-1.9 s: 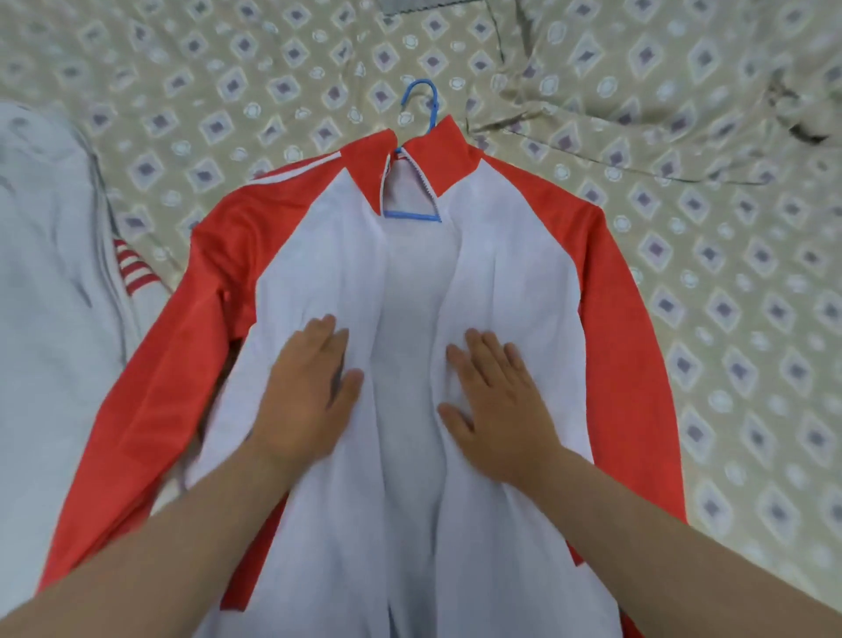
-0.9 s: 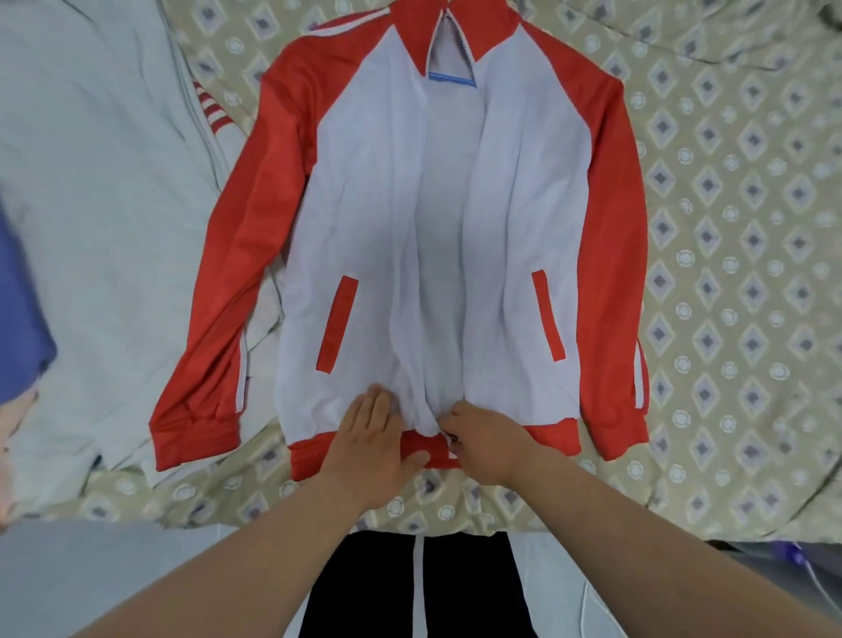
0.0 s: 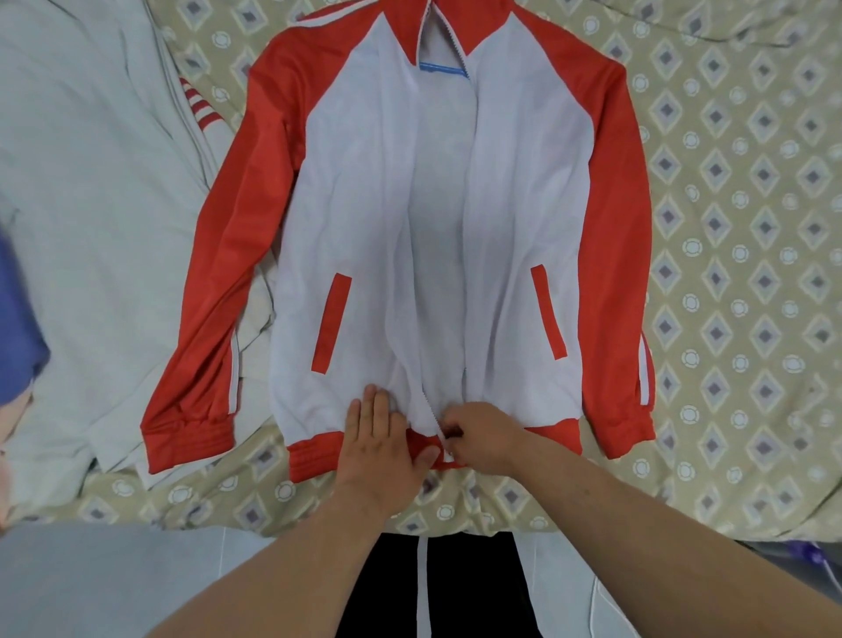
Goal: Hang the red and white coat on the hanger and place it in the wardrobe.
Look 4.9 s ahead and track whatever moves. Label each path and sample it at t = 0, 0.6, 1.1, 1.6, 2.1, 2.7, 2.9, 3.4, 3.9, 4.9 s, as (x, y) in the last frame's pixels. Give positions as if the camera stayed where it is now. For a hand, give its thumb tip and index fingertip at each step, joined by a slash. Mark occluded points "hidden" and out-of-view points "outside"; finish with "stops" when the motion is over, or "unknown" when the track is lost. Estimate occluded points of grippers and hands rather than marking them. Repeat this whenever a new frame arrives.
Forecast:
red and white zip jacket: (432, 237) (433, 241) (433, 242) (437, 246) (440, 247) (451, 211) (450, 205) (451, 192) (447, 190) (447, 203)
left hand: (436, 443)/(390, 408) (449, 445)/(389, 424) (450, 453)/(389, 422) (449, 453)/(390, 431) (459, 253)/(396, 198) (448, 262)/(398, 198) (444, 260)/(398, 202) (439, 266)/(400, 206) stops
right hand: (450, 441)/(447, 446) (452, 435)/(456, 431) (447, 357)/(452, 362) (459, 224)/(467, 227) (455, 231)/(460, 232) (458, 173)/(468, 176) (458, 144)/(467, 141) (462, 41)/(466, 44) outside (456, 38)/(509, 22)

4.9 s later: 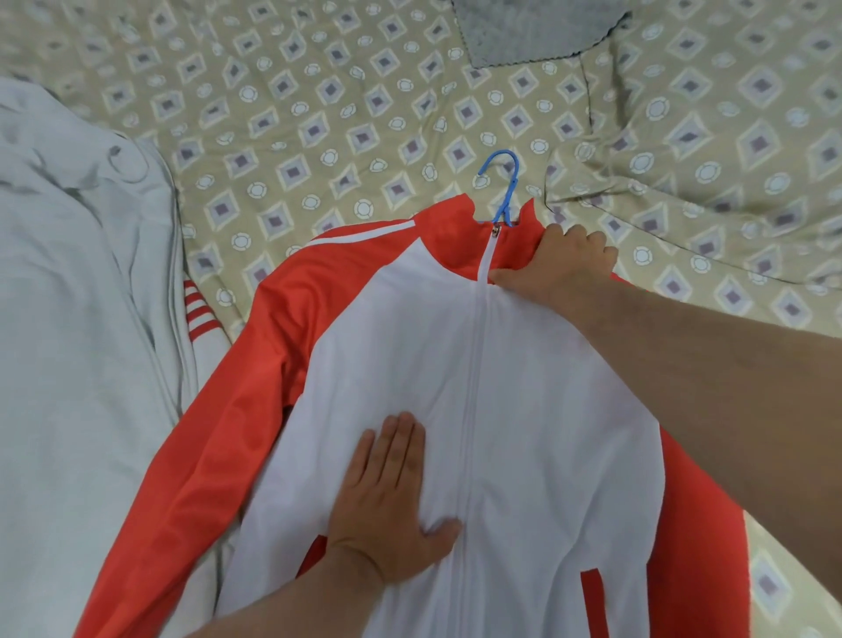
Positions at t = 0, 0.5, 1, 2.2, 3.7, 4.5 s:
red and white zip jacket: (467, 441) (467, 444) outside hidden hidden hidden
blue plastic hanger: (505, 213) (495, 222) (545, 305) hidden hidden hidden
left hand: (451, 525)/(411, 429) (450, 523)/(411, 429) (406, 573)/(403, 492) unknown
right hand: (492, 261)/(551, 245) (528, 259)/(536, 286) (687, 410)/(669, 408) unknown

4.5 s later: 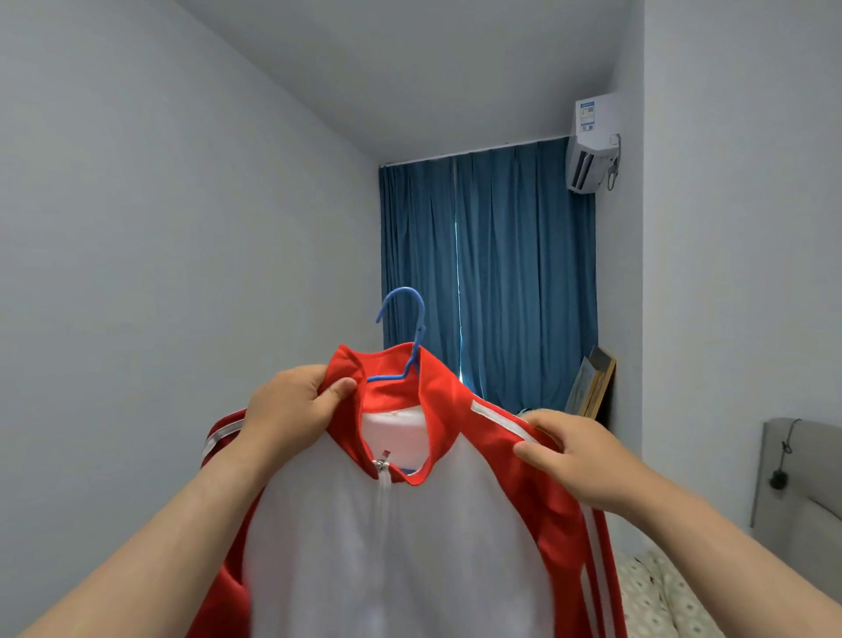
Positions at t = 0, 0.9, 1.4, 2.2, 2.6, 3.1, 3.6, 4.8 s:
red and white zip jacket: (395, 533) (393, 631) outside hidden hidden hidden hidden hidden
blue plastic hanger: (412, 359) (401, 442) (230, 526) hidden hidden hidden hidden hidden
left hand: (349, 377)/(334, 393) (268, 492)/(245, 530) outside unknown
right hand: (509, 443)/(507, 435) (470, 494)/(473, 516) (321, 569)/(332, 596) unknown

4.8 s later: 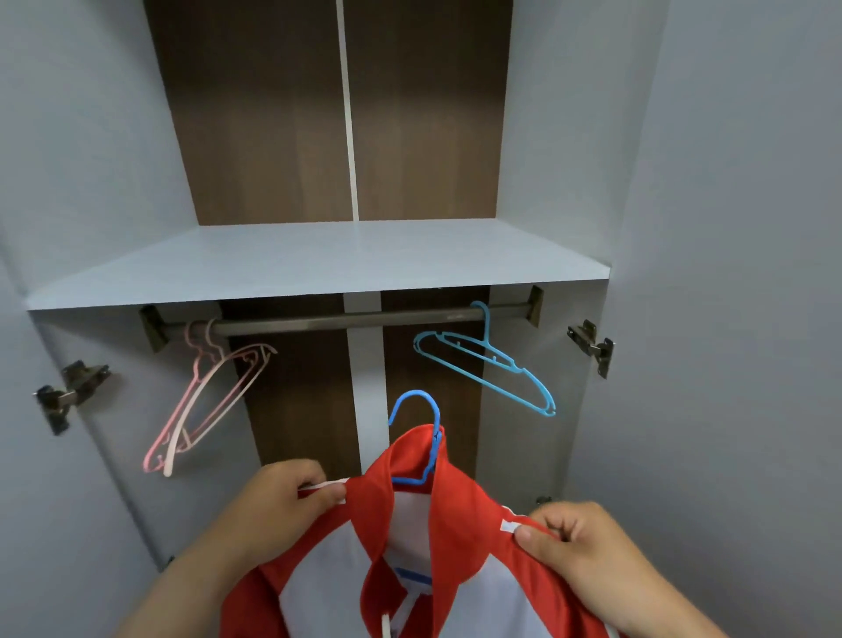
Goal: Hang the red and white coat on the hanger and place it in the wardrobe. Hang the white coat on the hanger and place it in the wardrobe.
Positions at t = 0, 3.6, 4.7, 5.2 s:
red and white zip jacket: (421, 572) (434, 428) hidden hidden
blue plastic hanger: (432, 458) (429, 313) hidden hidden
left hand: (345, 484)/(324, 509) (452, 351)/(460, 326) unknown
right hand: (512, 530)/(547, 558) (549, 463)/(575, 445) unknown

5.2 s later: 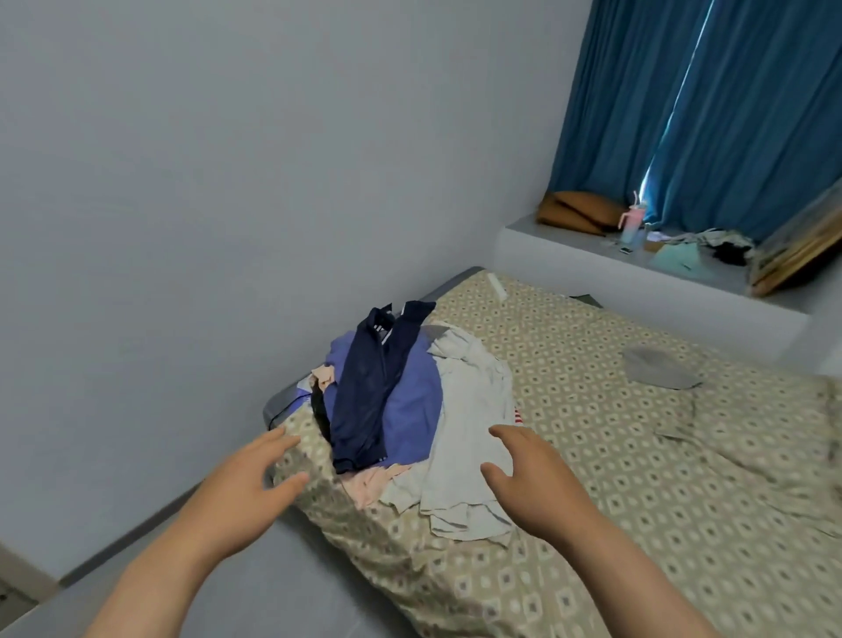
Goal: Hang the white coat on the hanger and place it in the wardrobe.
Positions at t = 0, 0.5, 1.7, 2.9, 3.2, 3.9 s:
white hooded coat: (463, 428) (463, 428) (474, 426) (495, 435) (494, 435) (488, 437)
left hand: (306, 474)/(303, 433) (421, 397)/(420, 375) (456, 402)/(451, 398) (465, 415)/(460, 415) (489, 398)/(471, 392) (479, 408)/(476, 408)
right hand: (484, 458)/(490, 420) (555, 423)/(564, 403) (514, 435)/(521, 438) (554, 447)/(550, 447) (530, 434)/(529, 435) (516, 423)/(521, 424)

